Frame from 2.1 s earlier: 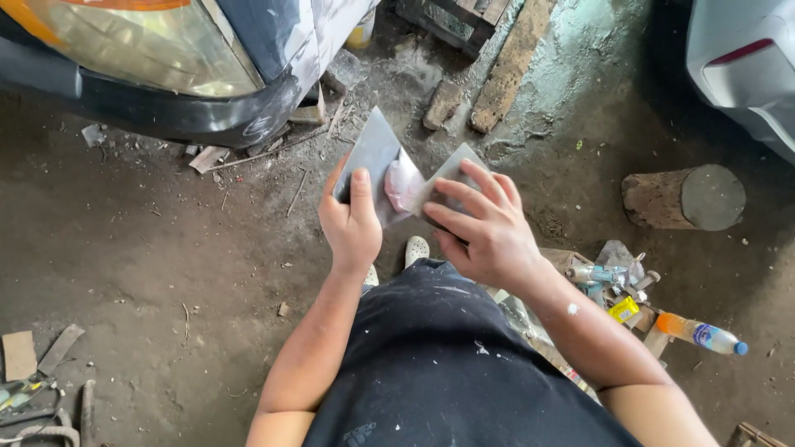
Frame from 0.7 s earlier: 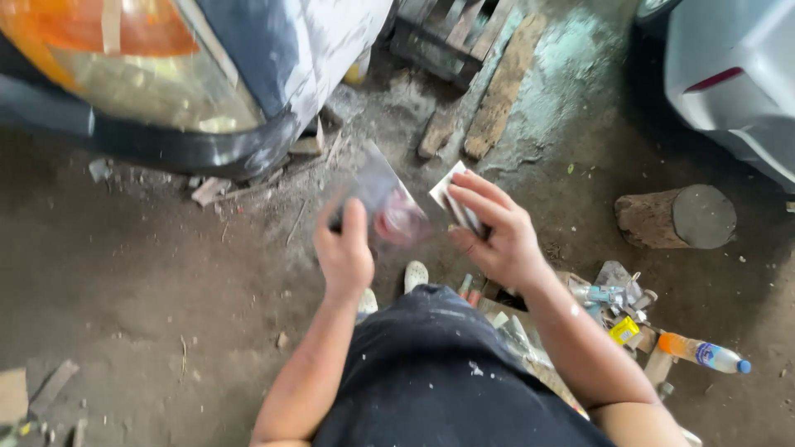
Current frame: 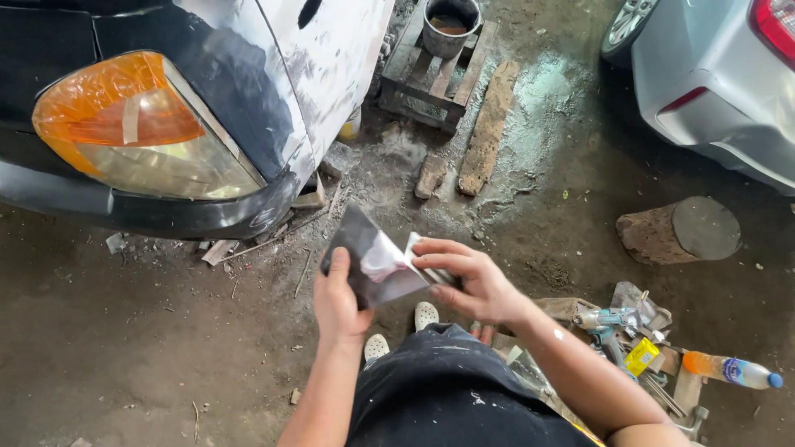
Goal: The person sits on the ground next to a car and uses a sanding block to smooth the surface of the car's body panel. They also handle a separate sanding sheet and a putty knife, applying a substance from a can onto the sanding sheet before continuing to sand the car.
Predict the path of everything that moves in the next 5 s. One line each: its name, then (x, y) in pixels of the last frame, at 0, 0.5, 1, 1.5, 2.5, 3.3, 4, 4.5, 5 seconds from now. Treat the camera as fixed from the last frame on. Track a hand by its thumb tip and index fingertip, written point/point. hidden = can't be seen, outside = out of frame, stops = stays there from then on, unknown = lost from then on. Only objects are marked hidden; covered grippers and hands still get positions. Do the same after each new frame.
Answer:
metal putty spreader blade: (373, 258) (363, 244) (390, 249) (384, 251) (377, 245) (385, 241) (369, 254) (380, 253) (385, 243)
metal putty spreader blade: (430, 261) (416, 255) (423, 243) (424, 256) (418, 242) (451, 223) (435, 251) (416, 258) (418, 250)
left hand: (343, 247)/(351, 234) (341, 258)/(332, 239) (384, 266)/(380, 242) (362, 242)/(369, 229) (359, 249)/(362, 229) (356, 245)/(362, 224) (338, 244)/(345, 231) (361, 256)/(356, 237) (378, 265)/(371, 241)
right hand: (432, 292)/(415, 263) (416, 302)/(405, 273) (418, 291)/(404, 266) (434, 299)/(420, 269) (417, 287)/(406, 260) (448, 256)/(441, 222) (439, 284)/(420, 262) (430, 307)/(412, 279) (420, 290)/(400, 273)

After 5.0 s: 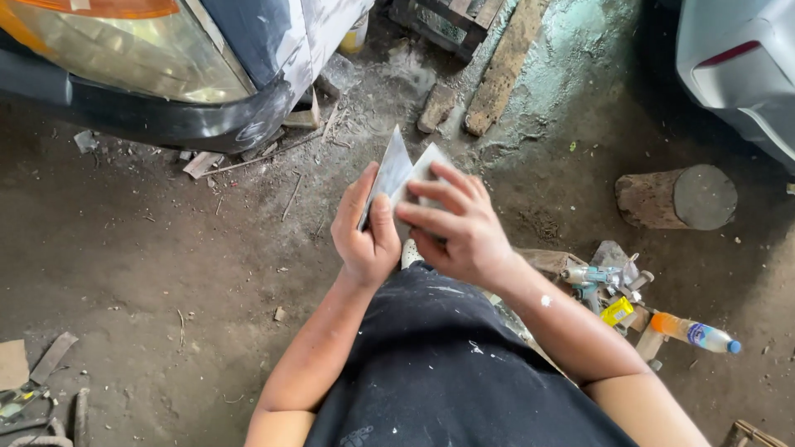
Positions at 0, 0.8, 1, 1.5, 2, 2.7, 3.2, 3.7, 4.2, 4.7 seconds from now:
metal putty spreader blade: (390, 174) (370, 166) (374, 169) (374, 178) (372, 187) (384, 174) (379, 177) (385, 182) (397, 175) (377, 176)
metal putty spreader blade: (425, 187) (439, 187) (429, 186) (432, 191) (430, 200) (434, 203) (428, 210) (468, 177) (445, 203) (425, 203)
left hand: (379, 197)/(375, 169) (354, 174)/(356, 154) (361, 182)/(359, 160) (362, 184)/(361, 163) (342, 177)/(352, 158) (363, 181)/(355, 155) (373, 195)/(369, 171) (357, 188)/(365, 166) (379, 180)/(374, 156) (371, 194)/(367, 173)
right hand: (418, 232)/(402, 210) (429, 235)/(412, 213) (419, 237)/(405, 213) (431, 242)/(415, 219) (438, 234)/(418, 202) (441, 255)/(426, 238) (419, 251)/(400, 236) (466, 212)/(458, 181) (449, 256)/(436, 238) (426, 247)/(406, 229)

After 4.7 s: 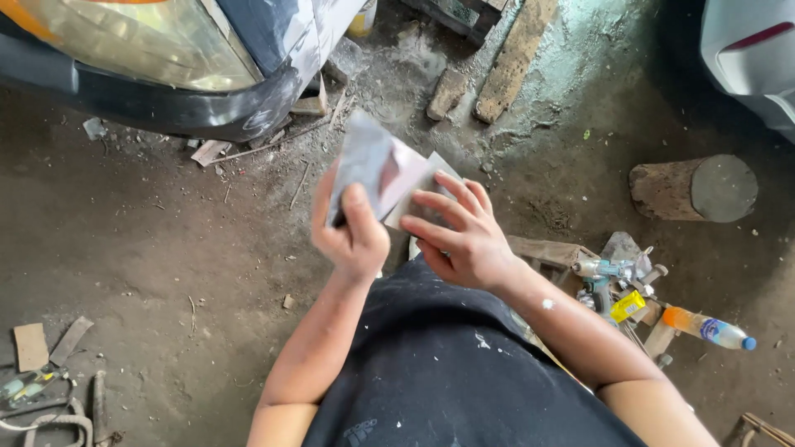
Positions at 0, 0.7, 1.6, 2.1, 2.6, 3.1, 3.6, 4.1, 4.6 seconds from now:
metal putty spreader blade: (374, 169) (400, 171) (384, 155) (382, 161) (370, 181) (374, 163) (374, 159) (373, 175) (362, 159)
metal putty spreader blade: (425, 196) (431, 186) (438, 169) (422, 184) (452, 178) (424, 193) (422, 189) (464, 166) (437, 191)
left hand: (368, 188)/(365, 166) (392, 190)/(386, 161) (369, 170)/(365, 147) (371, 174)/(372, 153) (338, 170)/(349, 154) (352, 173)/(344, 149) (366, 177)/(362, 152) (342, 173)/(352, 153) (349, 184)/(342, 158)
right hand: (427, 241)/(405, 223) (429, 231)/(408, 211) (433, 222)/(419, 196) (420, 234)/(406, 206) (449, 211)/(437, 175) (434, 247)/(416, 226) (418, 238)/(399, 219) (464, 200)/(452, 170) (440, 240)/(421, 223)

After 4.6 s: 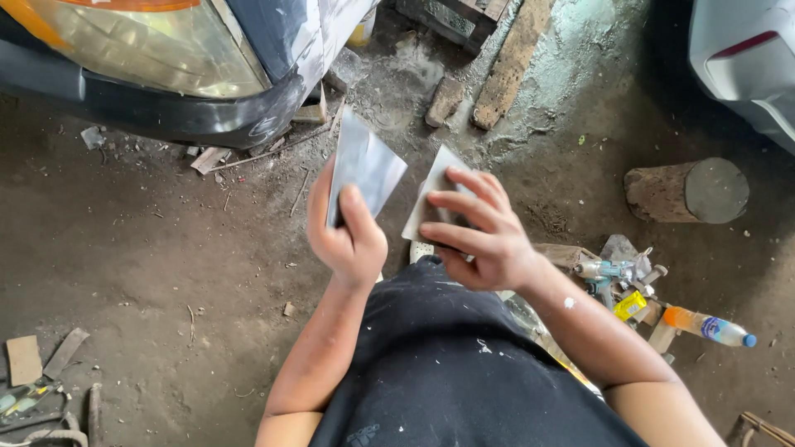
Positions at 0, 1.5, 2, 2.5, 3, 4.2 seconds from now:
metal putty spreader blade: (364, 168) (456, 222) (479, 139) (552, 51) (555, 4) (551, 35)
metal putty spreader blade: (439, 196) (482, 162) (463, 77) (471, 56) (510, 33) outside
left hand: (351, 193)/(344, 168) (436, 198)/(453, 196) (443, 125)/(450, 116) (460, 57)/(433, 45) (492, 24)/(491, 26) outside
right hand: (443, 245)/(424, 229) (534, 168)/(490, 154) (468, 176)/(472, 159) (576, 43)/(571, 36) (577, 11)/outside (580, 40)/(544, 27)

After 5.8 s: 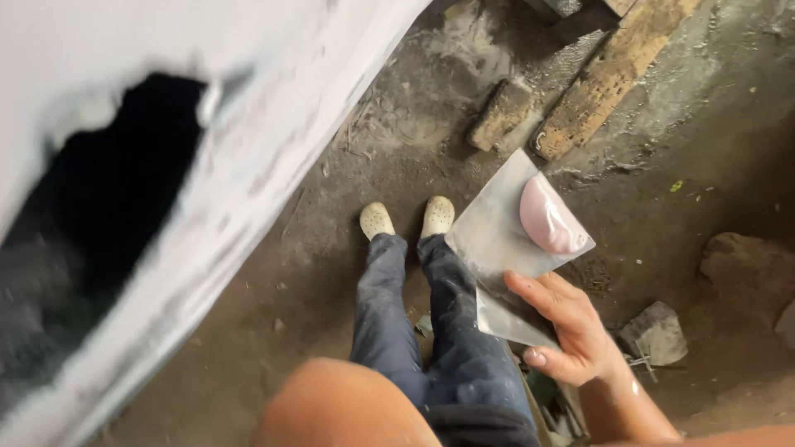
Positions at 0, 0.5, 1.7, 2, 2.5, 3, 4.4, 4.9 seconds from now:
metal putty spreader blade: (509, 317) (508, 294) (500, 246) (531, 211) (554, 160) (578, 101) outside outside
metal putty spreader blade: (518, 223) (519, 195) (445, 209) (419, 251) (419, 285) (441, 231) (380, 117) (384, 130)
right hand: (531, 344)/(514, 262) (519, 327)/(512, 257) (504, 278)/(494, 249) (541, 237)/(542, 189) (573, 178)/(558, 138) (606, 116)/(583, 81) outside outside

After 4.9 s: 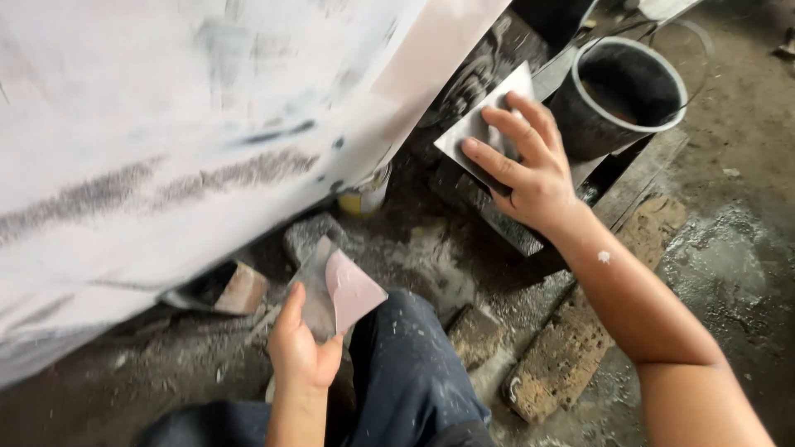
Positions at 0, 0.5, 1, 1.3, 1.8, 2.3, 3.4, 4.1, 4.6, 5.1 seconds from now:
metal putty spreader blade: (491, 128) (422, 120) (439, 147) (414, 261) (424, 231) (414, 124) (422, 97) (402, 114) (390, 132) (400, 116)
metal putty spreader blade: (333, 289) (333, 289) (337, 276) (377, 268) (340, 249) (296, 270) (296, 278) (301, 278) stops
left hand: (294, 284)/(313, 268) (294, 287)/(310, 270) (303, 274)/(316, 256) (345, 265)/(357, 252) (303, 261)/(315, 245) (259, 289)/(266, 275) (258, 291)/(267, 266) (265, 289)/(274, 269) (268, 287)/(276, 270) (272, 287)/(281, 272)
right hand: (474, 164)/(469, 136) (422, 165)/(392, 159) (429, 191)/(418, 166) (443, 295)/(412, 260) (428, 280)/(412, 242) (417, 169)/(390, 159) (445, 125)/(419, 117) (413, 146)/(381, 136) (390, 167)/(364, 163) (399, 147)/(373, 143)

